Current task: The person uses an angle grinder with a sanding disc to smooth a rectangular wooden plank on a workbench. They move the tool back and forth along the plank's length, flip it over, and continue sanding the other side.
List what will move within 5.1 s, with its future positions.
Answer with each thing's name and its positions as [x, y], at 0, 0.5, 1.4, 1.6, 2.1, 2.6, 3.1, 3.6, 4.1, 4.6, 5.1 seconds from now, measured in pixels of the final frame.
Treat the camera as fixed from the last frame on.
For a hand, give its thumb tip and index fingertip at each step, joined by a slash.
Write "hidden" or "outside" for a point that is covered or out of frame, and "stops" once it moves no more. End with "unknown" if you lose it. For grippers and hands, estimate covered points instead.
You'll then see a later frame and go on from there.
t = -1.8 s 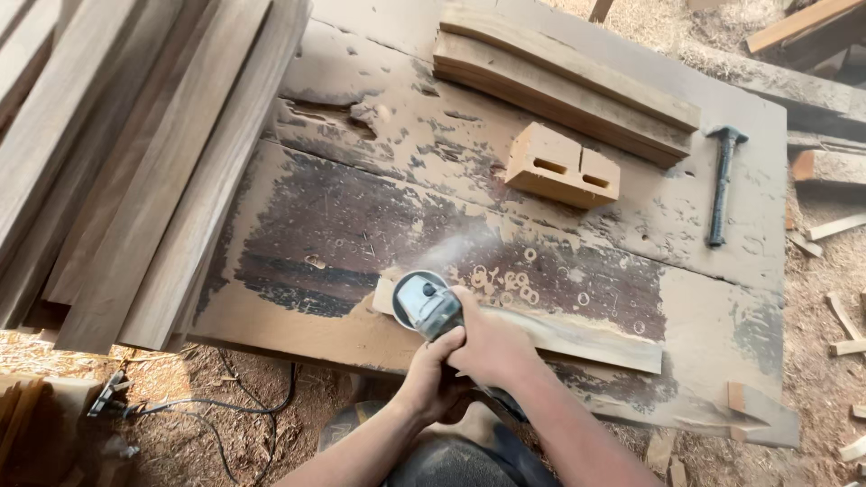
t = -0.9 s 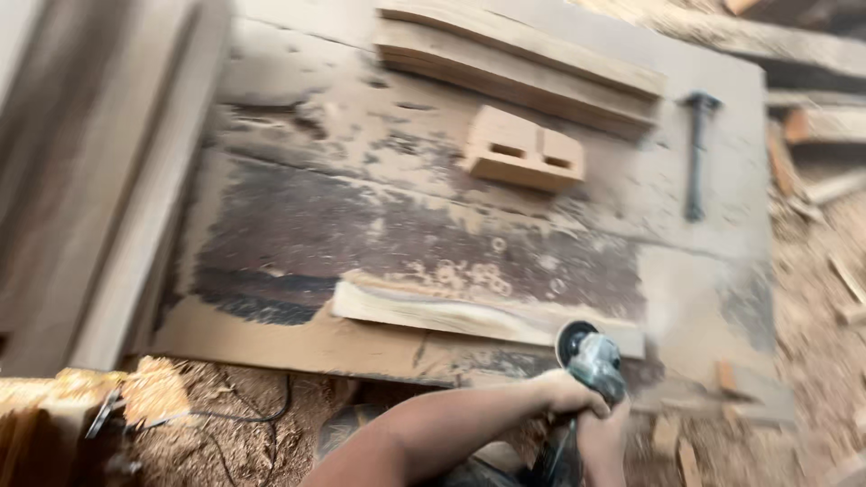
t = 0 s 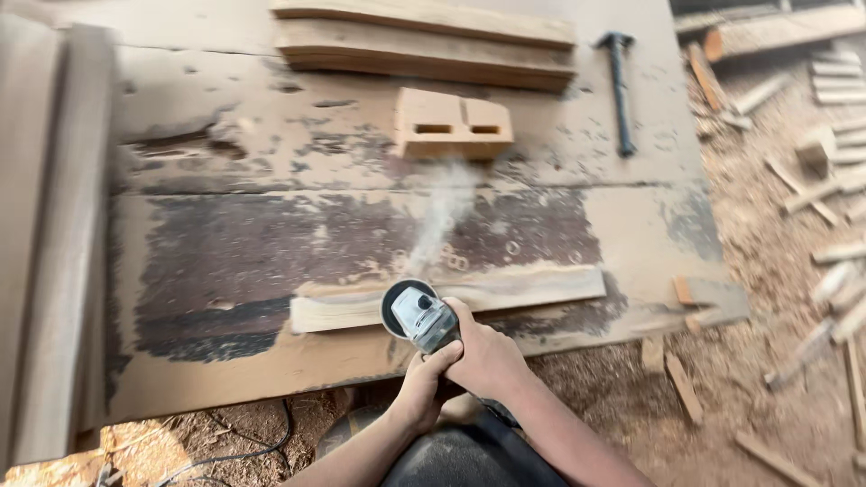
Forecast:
angle grinder with sanding disc: [436, 330] [563, 326] [541, 296] [578, 300] [583, 297] [584, 306] [584, 300] [500, 308] [648, 358] [650, 385] [642, 393]
slightly curved wooden plank: [457, 298] [457, 298] [457, 298] [457, 298] [457, 298] [457, 298] [457, 298] [457, 298] [415, 288] [522, 274] [607, 287]
left hand: [455, 349]/[461, 341] [576, 350]/[557, 359] [555, 314]/[551, 314] [592, 316]/[583, 319] [590, 317]/[575, 319] [591, 322]/[580, 318] [597, 321]/[580, 319] [492, 325]/[479, 319] [395, 311]/[380, 274] [530, 273]/[527, 301] [634, 260]/[645, 276]
right hand: [449, 363]/[451, 300] [559, 352]/[579, 316] [547, 326]/[564, 286] [582, 322]/[603, 293] [587, 324]/[604, 292] [588, 325]/[608, 297] [588, 323]/[608, 296] [527, 336]/[531, 294] [640, 370]/[649, 344] [642, 392]/[644, 376] [634, 400]/[643, 387]

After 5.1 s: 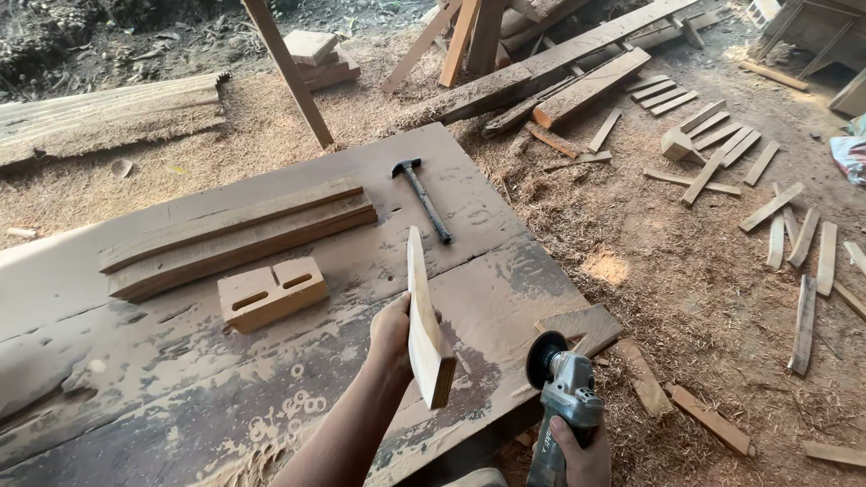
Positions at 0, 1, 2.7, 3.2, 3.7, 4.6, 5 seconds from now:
angle grinder with sanding disc: [568, 403] [561, 398] hidden [536, 379] [530, 376] [529, 359] [440, 359]
slightly curved wooden plank: [425, 322] [367, 365] [347, 361] [301, 438] [299, 441] [325, 431] [231, 447]
left hand: [409, 289]/[429, 295] [339, 397]/[365, 403] [323, 401]/[321, 389] outside/[268, 443] [276, 482]/[279, 437] [311, 463]/[313, 430] [314, 473]/[297, 429]

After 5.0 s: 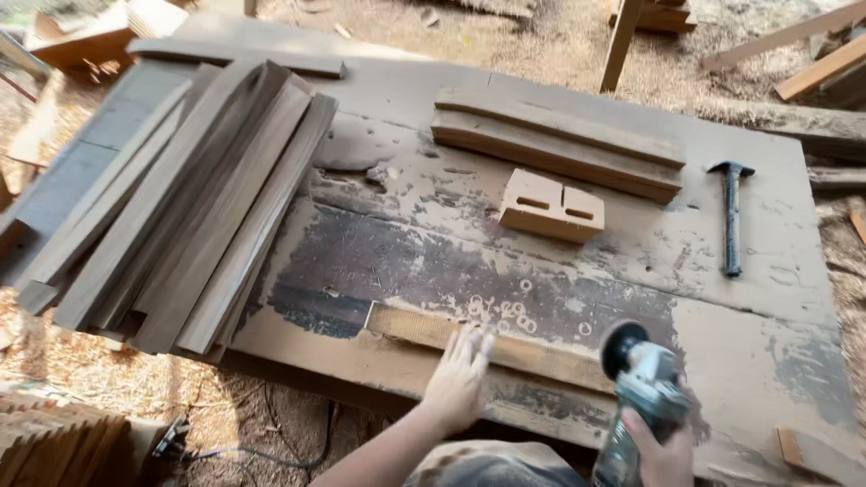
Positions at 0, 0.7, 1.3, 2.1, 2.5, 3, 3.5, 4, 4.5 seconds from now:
angle grinder with sanding disc: [647, 395] [415, 310] [405, 319] [443, 329] [507, 344] [431, 303] [402, 303] [414, 305] [430, 305]
slightly curved wooden plank: [503, 350] [497, 320] stops
left hand: [482, 380]/[490, 337] [423, 333]/[431, 333] [415, 340]/[421, 339] [449, 345]/[459, 348] [512, 363]/[521, 371] [435, 320]/[441, 312] [412, 318]/[420, 320] [425, 322]/[432, 326] [437, 321]/[449, 325]
right hand: [626, 410]/[653, 380] [394, 317]/[428, 294] [385, 330]/[424, 295] [430, 346]/[464, 305] [501, 373]/[536, 334] [421, 322]/[440, 298] [385, 311]/[420, 277] [399, 319]/[434, 282] [416, 323]/[451, 283]

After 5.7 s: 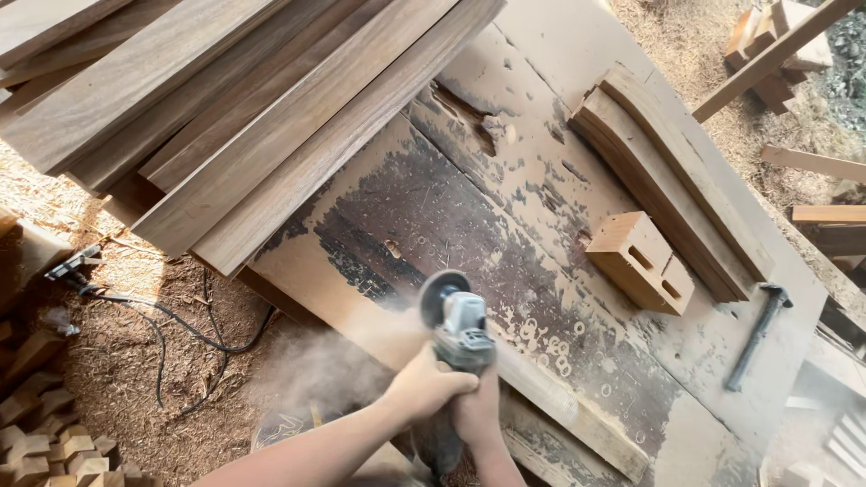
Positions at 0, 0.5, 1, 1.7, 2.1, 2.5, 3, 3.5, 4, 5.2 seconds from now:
angle grinder with sanding disc: [463, 346] [484, 373] [518, 407] [581, 455] [530, 356] [497, 341] [543, 375] [564, 385] [600, 436] [530, 345]
left hand: [475, 387]/[453, 363] [492, 405]/[493, 381] [527, 440]/[524, 419] [590, 486]/[575, 475] [541, 392]/[530, 371] [506, 369]/[490, 349] [549, 401]/[539, 392] [563, 411]/[551, 406] [614, 464]/[596, 461] [538, 373]/[524, 357]
right hand: [453, 371]/[469, 342] [463, 391]/[502, 359] [496, 421]/[540, 394] [561, 477]/[585, 456] [514, 379]/[539, 360] [498, 370]/[524, 325] [536, 401]/[572, 367] [564, 411]/[595, 378] [592, 464]/[619, 443] [524, 359]/[554, 331]

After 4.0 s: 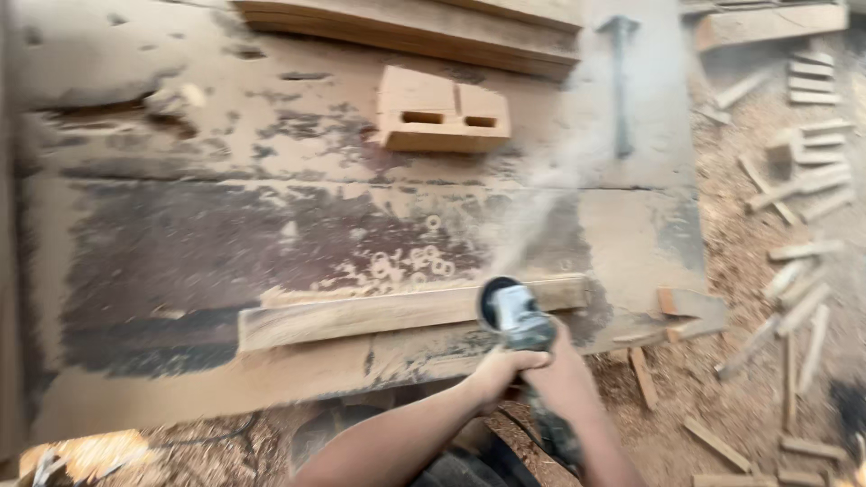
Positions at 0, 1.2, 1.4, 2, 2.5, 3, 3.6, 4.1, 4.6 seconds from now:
angle grinder with sanding disc: [526, 331] [351, 344] [336, 343] [400, 350] [453, 349] [506, 342] [541, 329] [335, 336] [468, 334]
left hand: [545, 357]/[539, 355] [374, 369]/[374, 344] [363, 369]/[357, 346] [418, 374]/[422, 354] [469, 377]/[468, 359] [522, 370]/[518, 357] [557, 358]/[545, 348] [363, 361]/[363, 343] [482, 359]/[480, 349]
right hand: [529, 367]/[553, 319] [330, 383]/[367, 308] [322, 387]/[353, 308] [393, 390]/[421, 316] [445, 386]/[476, 321] [505, 375]/[533, 320] [537, 359]/[545, 325] [341, 376]/[369, 304] [472, 372]/[493, 311]

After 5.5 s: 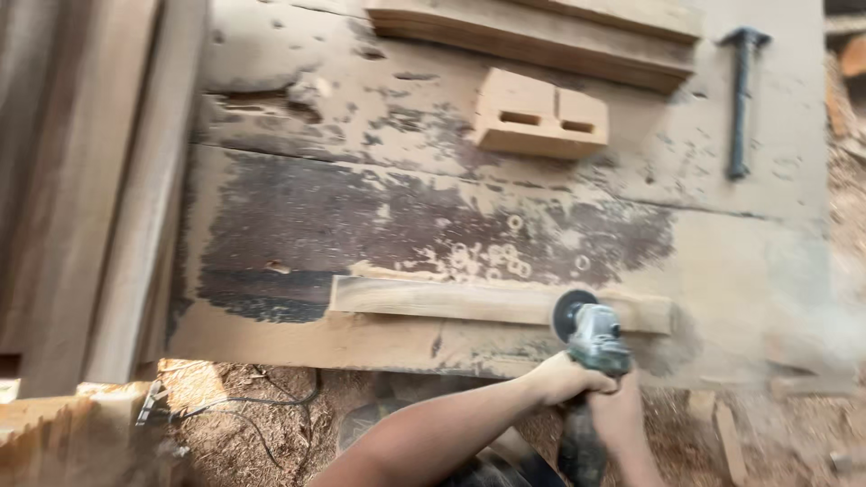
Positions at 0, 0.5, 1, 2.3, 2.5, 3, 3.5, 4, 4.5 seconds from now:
angle grinder with sanding disc: [597, 352] [387, 321] [404, 339] [594, 347] [624, 346] [576, 339] [367, 348] stops
left hand: [610, 383]/[602, 372] [408, 350]/[406, 328] [421, 362]/[431, 350] [608, 372]/[602, 369] [638, 376]/[633, 375] [592, 382]/[589, 361] [386, 375]/[392, 344] [386, 371]/[394, 341] [390, 371]/[399, 342]
right hand: [588, 376]/[603, 348] [373, 355]/[405, 298] [398, 377]/[428, 311] [585, 376]/[618, 330] [619, 381]/[647, 341] [573, 377]/[583, 342] [347, 380]/[382, 324] [346, 379]/[385, 320] [341, 378]/[382, 316]

